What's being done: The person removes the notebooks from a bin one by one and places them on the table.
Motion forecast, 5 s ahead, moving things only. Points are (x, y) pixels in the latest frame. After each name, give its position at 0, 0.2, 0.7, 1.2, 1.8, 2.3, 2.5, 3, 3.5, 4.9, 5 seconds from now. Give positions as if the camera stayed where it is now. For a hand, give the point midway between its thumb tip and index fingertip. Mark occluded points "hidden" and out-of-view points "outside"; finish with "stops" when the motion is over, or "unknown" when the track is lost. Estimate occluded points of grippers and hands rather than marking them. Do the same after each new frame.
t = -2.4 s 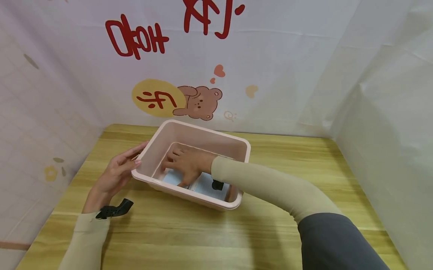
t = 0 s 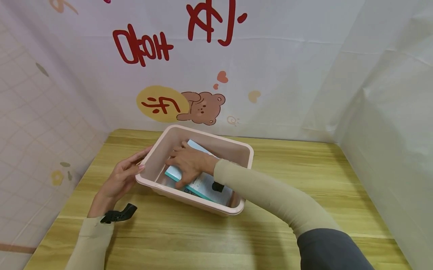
light blue Gambit notebook: (201, 176) (201, 175) (200, 172) (198, 167) (201, 155) (216, 134) (229, 128) (266, 126) (292, 139) (282, 166) (282, 166)
right hand: (169, 177) (168, 174) (166, 168) (167, 159) (171, 138) (189, 110) (202, 103) (245, 99) (275, 114) (264, 146) (264, 146)

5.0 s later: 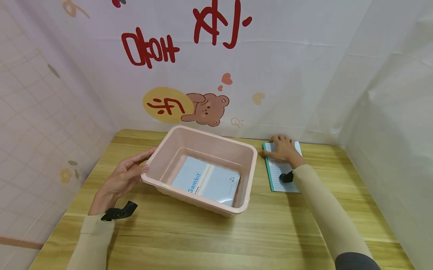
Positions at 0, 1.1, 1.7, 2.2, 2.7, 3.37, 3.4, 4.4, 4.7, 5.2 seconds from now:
right hand: (267, 147) (265, 139) (254, 131) (233, 132) (209, 140) (182, 153) (181, 154) (171, 174) (175, 180) (179, 184)

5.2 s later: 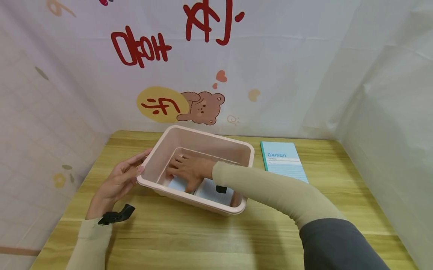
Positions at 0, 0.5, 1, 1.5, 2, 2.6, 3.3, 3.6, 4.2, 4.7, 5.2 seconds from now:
light blue Gambit notebook: (202, 183) (202, 183) (202, 183) (202, 182) (202, 178) (201, 173) (200, 163) (201, 161) (210, 146) (231, 132) (274, 130)
right hand: (175, 185) (177, 184) (175, 182) (175, 183) (171, 182) (168, 172) (170, 155) (173, 151) (181, 131) (205, 109) (253, 106)

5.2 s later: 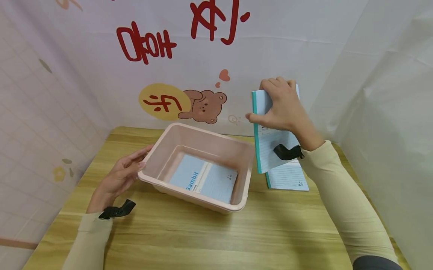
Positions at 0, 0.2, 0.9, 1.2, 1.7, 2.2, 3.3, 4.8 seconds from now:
light blue Gambit notebook: (278, 129) (294, 133) (325, 154) (330, 160) (328, 163) (321, 166) stops
right hand: (256, 106) (273, 111) (308, 133) (311, 138) (309, 141) (301, 147) (292, 139) (246, 126)

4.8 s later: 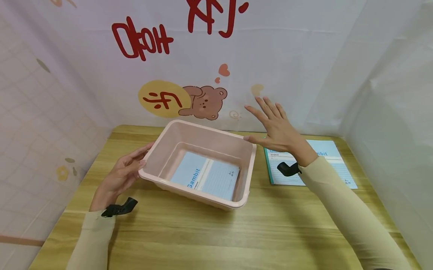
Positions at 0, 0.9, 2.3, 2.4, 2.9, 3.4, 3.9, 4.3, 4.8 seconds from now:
right hand: (247, 122) (206, 129) (173, 166) (174, 167) (177, 177) (179, 180) (178, 179) stops

